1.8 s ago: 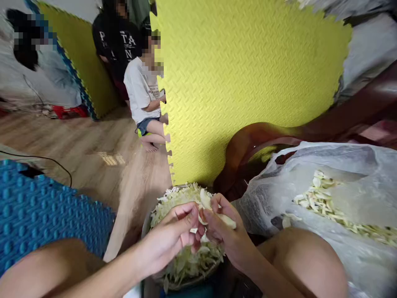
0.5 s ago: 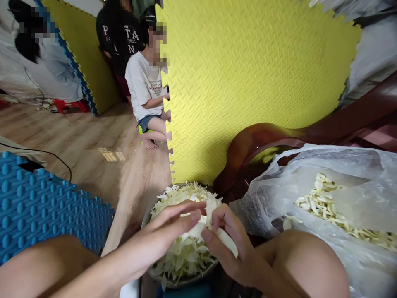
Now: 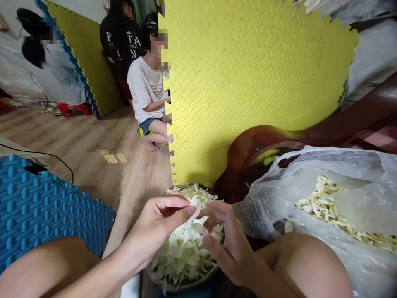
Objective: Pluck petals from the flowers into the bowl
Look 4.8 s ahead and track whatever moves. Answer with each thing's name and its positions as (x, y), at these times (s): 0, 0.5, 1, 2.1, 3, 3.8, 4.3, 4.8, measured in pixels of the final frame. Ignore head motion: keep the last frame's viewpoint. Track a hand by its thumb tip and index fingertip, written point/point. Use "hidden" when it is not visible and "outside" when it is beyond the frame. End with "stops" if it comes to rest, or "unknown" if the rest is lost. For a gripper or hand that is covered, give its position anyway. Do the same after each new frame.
white flower petal cluster: (195, 211) (205, 210) (209, 239) (196, 241) (199, 237) (201, 205) (201, 211) (195, 211)
left hand: (199, 208)/(197, 214) (207, 213)/(204, 209) (213, 232)/(207, 251) (205, 229)/(187, 243) (203, 229)/(198, 246) (204, 215)/(207, 207) (205, 212)/(189, 190) (204, 217)/(184, 187)
right hand: (202, 240)/(206, 209) (208, 211)/(208, 215) (208, 214)/(205, 218) (210, 211)/(202, 229) (204, 217)/(203, 228) (203, 211)/(200, 214) (209, 202)/(209, 212) (195, 232)/(197, 213)

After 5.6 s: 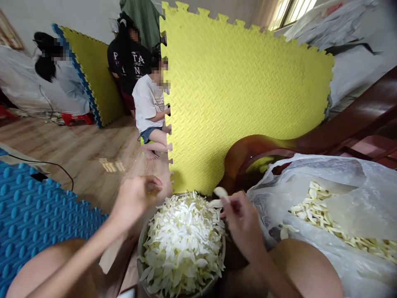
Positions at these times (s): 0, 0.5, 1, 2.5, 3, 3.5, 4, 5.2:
white flower petal cluster: (220, 197) (165, 193) (191, 208) (167, 189) (190, 201) (199, 215) (201, 207) (209, 219)
left hand: (166, 191)/(166, 189) (165, 193)/(158, 175) (191, 205)/(192, 210) (172, 190)/(164, 198) (190, 204)/(187, 196) (207, 215)/(204, 216) (194, 209)/(199, 204) (201, 222)/(192, 206)
right hand: (223, 199)/(227, 208) (224, 200)/(223, 207) (204, 210)/(204, 218) (230, 192)/(231, 198) (214, 199)/(212, 207) (199, 220)/(198, 210) (211, 205)/(208, 210) (210, 210)/(215, 198)

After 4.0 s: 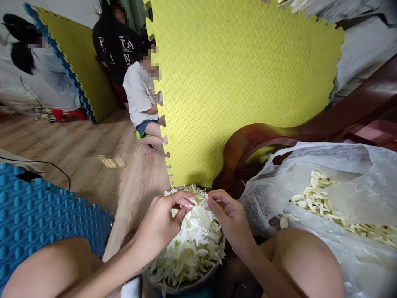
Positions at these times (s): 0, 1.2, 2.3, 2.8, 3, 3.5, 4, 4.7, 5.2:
white flower petal cluster: (197, 201) (205, 214) (192, 227) (196, 222) (196, 222) (202, 215) (200, 215) (182, 197) (196, 209)
left hand: (190, 204)/(195, 199) (197, 218)/(187, 201) (195, 210)/(192, 216) (202, 213)/(200, 213) (201, 212)/(201, 217) (198, 210)/(198, 220) (194, 214)/(192, 227) (182, 199)/(185, 207) (199, 211)/(202, 216)
right hand: (207, 200)/(205, 205) (207, 205)/(211, 192) (191, 226)/(195, 207) (198, 221)/(203, 203) (199, 217)/(202, 204) (206, 214)/(212, 204) (208, 209)/(217, 213) (234, 187)/(234, 187) (198, 216)/(195, 213)

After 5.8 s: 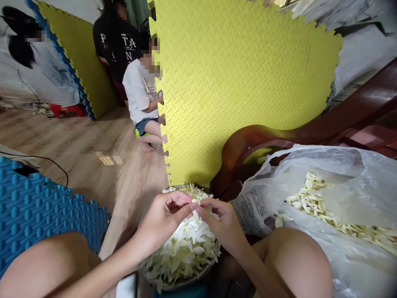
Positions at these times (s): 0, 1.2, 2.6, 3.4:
white flower petal cluster: (195, 207) (195, 204) (114, 152) (199, 201)
left hand: (201, 209)/(195, 208) (192, 201)/(193, 199) (117, 153)/(118, 156) (187, 211)/(191, 203)
right hand: (196, 206)/(195, 211) (194, 215)/(208, 225) (219, 196)/(216, 204) (199, 211)/(220, 220)

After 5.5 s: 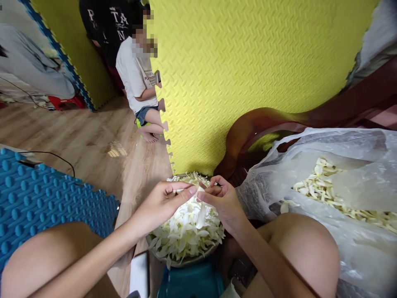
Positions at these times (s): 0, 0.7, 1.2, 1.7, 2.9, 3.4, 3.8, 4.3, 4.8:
white flower petal cluster: (198, 197) (192, 193) (186, 188) (194, 194) (170, 173) (191, 188) (195, 188) (140, 173) (170, 178)
left hand: (199, 192)/(200, 197) (189, 184)/(195, 190) (192, 191)/(193, 197) (201, 202)/(197, 201) (176, 176)/(176, 180) (197, 195)/(184, 195) (200, 195)/(185, 198) (151, 158)/(158, 166) (179, 184)/(178, 175)
right hand: (199, 193)/(212, 187) (199, 199)/(199, 197) (212, 186)/(205, 190) (196, 199)/(194, 197) (213, 177)/(207, 185) (195, 195)/(191, 192) (201, 192)/(202, 197) (210, 177)/(207, 176) (207, 184)/(201, 182)

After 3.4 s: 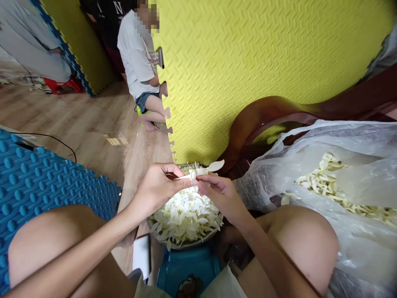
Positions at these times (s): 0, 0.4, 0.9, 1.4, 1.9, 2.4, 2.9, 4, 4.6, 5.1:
white flower petal cluster: (194, 176) (198, 176) (140, 158) (172, 165) (194, 179) (197, 179) (171, 169) (186, 197) (192, 182) (160, 157)
left hand: (200, 183)/(187, 183) (203, 183)/(188, 186) (152, 143)/(159, 152) (181, 172)/(180, 162) (196, 185)/(189, 168) (200, 185)/(188, 165) (175, 155)/(169, 149) (191, 199)/(200, 196) (198, 192)/(193, 191) (168, 155)/(163, 159)
right hand: (198, 183)/(193, 180) (205, 180)/(205, 186) (212, 166)/(210, 165) (210, 173)/(204, 172) (196, 184)/(192, 173) (200, 182)/(203, 187) (222, 162)/(217, 172) (186, 208)/(186, 206) (197, 186)/(196, 189) (243, 165)/(237, 172)

